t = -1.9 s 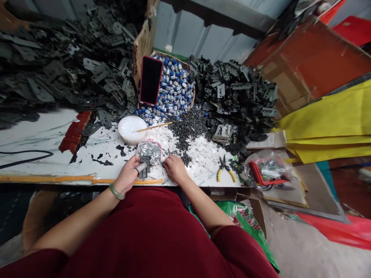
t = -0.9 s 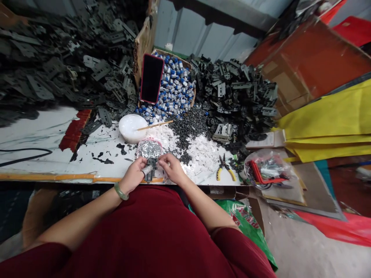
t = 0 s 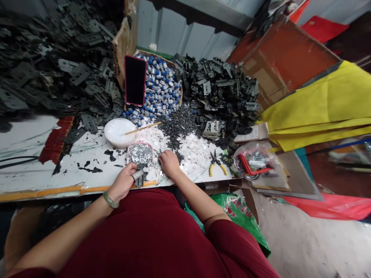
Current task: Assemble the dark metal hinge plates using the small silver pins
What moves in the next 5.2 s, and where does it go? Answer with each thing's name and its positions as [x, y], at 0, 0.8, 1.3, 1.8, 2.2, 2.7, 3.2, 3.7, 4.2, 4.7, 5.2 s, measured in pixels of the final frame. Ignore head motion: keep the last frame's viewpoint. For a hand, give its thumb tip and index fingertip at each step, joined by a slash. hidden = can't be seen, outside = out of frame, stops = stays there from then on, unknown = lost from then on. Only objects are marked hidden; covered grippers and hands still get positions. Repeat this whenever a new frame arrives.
dark metal hinge assembly: [139, 175] [140, 178] [142, 178] [145, 177] [141, 179] [137, 181] [135, 181] [141, 180] stops
small blue and white plastic part: hidden hidden hidden hidden hidden hidden hidden hidden hidden [199, 112] [191, 127]
small white plastic piece: hidden hidden hidden hidden [160, 167] [145, 173] [139, 170] [146, 170] stops
left hand: [146, 173]/[139, 170] [147, 178]/[139, 171] [148, 180]/[142, 173] [149, 179]/[151, 169] [141, 181]/[149, 171] [144, 180]/[143, 174] [142, 176]/[139, 172] [148, 175]/[144, 172] [150, 174]/[147, 171] stops
right hand: [159, 157]/[159, 158] [141, 166]/[144, 168] [186, 155]/[186, 155] [154, 173]/[156, 172] [149, 174]/[153, 174] [146, 169]/[152, 166] [198, 111]/[195, 110] [200, 114]/[197, 112] [203, 116]/[202, 115] [198, 114]/[196, 111] [189, 128]/[188, 125]

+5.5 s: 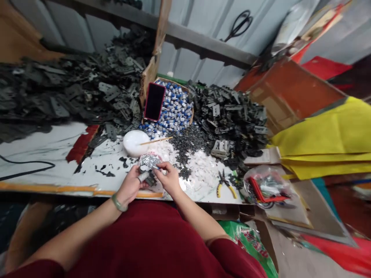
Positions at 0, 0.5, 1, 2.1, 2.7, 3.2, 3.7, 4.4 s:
dark metal hinge assembly: [147, 177] [138, 178] [124, 170] [132, 188] [143, 179] [145, 181] [146, 186] [144, 182]
flat gray metal hinge plate: hidden hidden hidden [223, 148] [152, 178] [148, 178] [148, 185] [145, 181]
small blue and white plastic part: [156, 169] [146, 180] [133, 173] [140, 192] [150, 187] hidden hidden hidden
small white plastic piece: [150, 175] [142, 168] [128, 160] [141, 179] hidden hidden hidden hidden
left hand: [151, 173]/[145, 169] [144, 171]/[141, 168] [131, 164]/[126, 162] [140, 183]/[141, 177] [148, 178]/[145, 172] [152, 183]/[149, 172] [153, 190]/[154, 179] [151, 179]/[152, 176]
right hand: [154, 169]/[155, 167] [163, 151]/[161, 154] [165, 129]/[164, 132] [222, 156]/[220, 154] [154, 180]/[158, 181] [150, 183]/[155, 183] [151, 178]/[155, 185] [154, 175]/[151, 175]

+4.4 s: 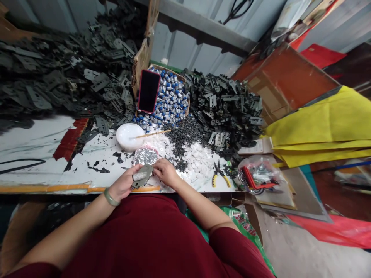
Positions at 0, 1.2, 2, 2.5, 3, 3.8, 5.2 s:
dark metal hinge assembly: [142, 176] [141, 177] [142, 179] [140, 183] [140, 189] [135, 172] hidden
flat gray metal hinge plate: [143, 175] [142, 176] [142, 180] [142, 182] [142, 187] [135, 170] hidden
left hand: [149, 173]/[150, 170] [146, 171]/[148, 173] [142, 178]/[143, 178] [145, 184]/[145, 179] [143, 187]/[144, 185] [135, 161]/[135, 163] [91, 152]/[93, 136]
right hand: [151, 169]/[149, 169] [175, 155]/[175, 157] [146, 171]/[150, 173] [146, 174]/[148, 176] [143, 193]/[149, 182] [130, 185]/[132, 165] [147, 155]/[148, 156]

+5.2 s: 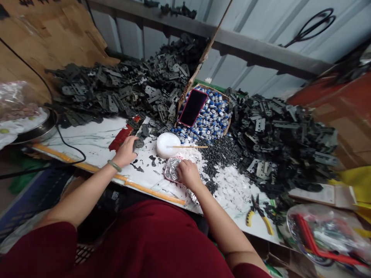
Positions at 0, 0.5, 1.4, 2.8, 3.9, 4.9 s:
dark metal hinge assembly: [138, 143] [171, 177] [170, 182] [174, 184] [172, 189] [173, 191]
left hand: [134, 152]/[139, 140] [176, 176]/[176, 172] [177, 179]/[171, 178] [178, 186]/[175, 181] [179, 190]/[174, 184] [180, 193]/[175, 186]
right hand: [178, 168]/[178, 168] [177, 171]/[175, 173] [175, 172]/[173, 174] [202, 183]/[201, 184] [179, 184]/[179, 186] [195, 179]/[195, 179]

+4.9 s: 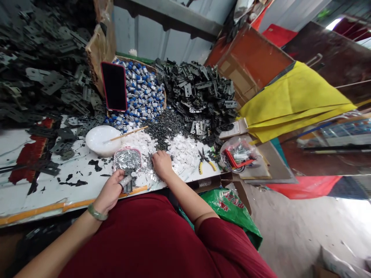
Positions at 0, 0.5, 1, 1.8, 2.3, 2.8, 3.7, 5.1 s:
dark metal hinge assembly: [127, 181] [128, 181] [130, 185] [130, 184] [130, 180] [127, 185] [127, 185] [118, 174]
small blue and white plastic part: hidden hidden hidden hidden hidden hidden [149, 120] [125, 169]
small white plastic piece: hidden hidden hidden hidden hidden [135, 177] [132, 174] [114, 164]
left hand: [134, 180]/[128, 175] [135, 180]/[129, 175] [136, 185]/[131, 179] [135, 184]/[132, 178] [134, 179]/[134, 172] [134, 185]/[132, 177] [136, 179]/[131, 175] [121, 169]/[114, 166]
right hand: [151, 158]/[152, 157] [139, 164]/[140, 166] [135, 173]/[137, 174] [174, 153]/[173, 153] [134, 171]/[139, 172] [132, 175]/[134, 165] [147, 121]/[147, 117] [122, 168]/[129, 172]

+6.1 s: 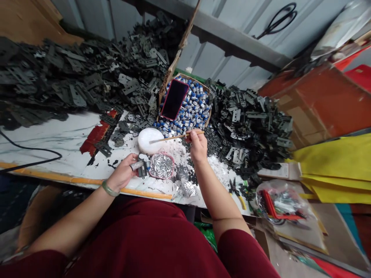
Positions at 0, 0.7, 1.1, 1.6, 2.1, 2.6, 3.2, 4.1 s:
thin wooden stick: [177, 137] [167, 135] [169, 136] stops
dark metal hinge assembly: [140, 167] [140, 188] [144, 187] [147, 187] [149, 182] [153, 184] [156, 188] [156, 180]
flat gray metal hinge plate: hidden hidden hidden [233, 150] [185, 152] [162, 184] [157, 185] [158, 177]
small blue and white plastic part: [147, 170] [147, 193] [151, 191] [155, 191] [156, 186] hidden hidden hidden
small white plastic piece: [143, 158] [150, 179] [153, 178] [156, 179] [157, 173] hidden hidden hidden
left hand: [145, 162]/[140, 159] [148, 183]/[149, 179] [152, 182]/[155, 176] [155, 183]/[157, 178] [157, 178]/[156, 175] [163, 183]/[161, 177] [162, 193]/[162, 180] [163, 190]/[156, 174]
right hand: [191, 131]/[185, 134] [173, 127]/[174, 136] [236, 158]/[240, 158] [230, 150]/[229, 145] [190, 154]/[187, 151] [162, 178]/[166, 173] [162, 182]/[168, 184] [156, 184]/[161, 183]

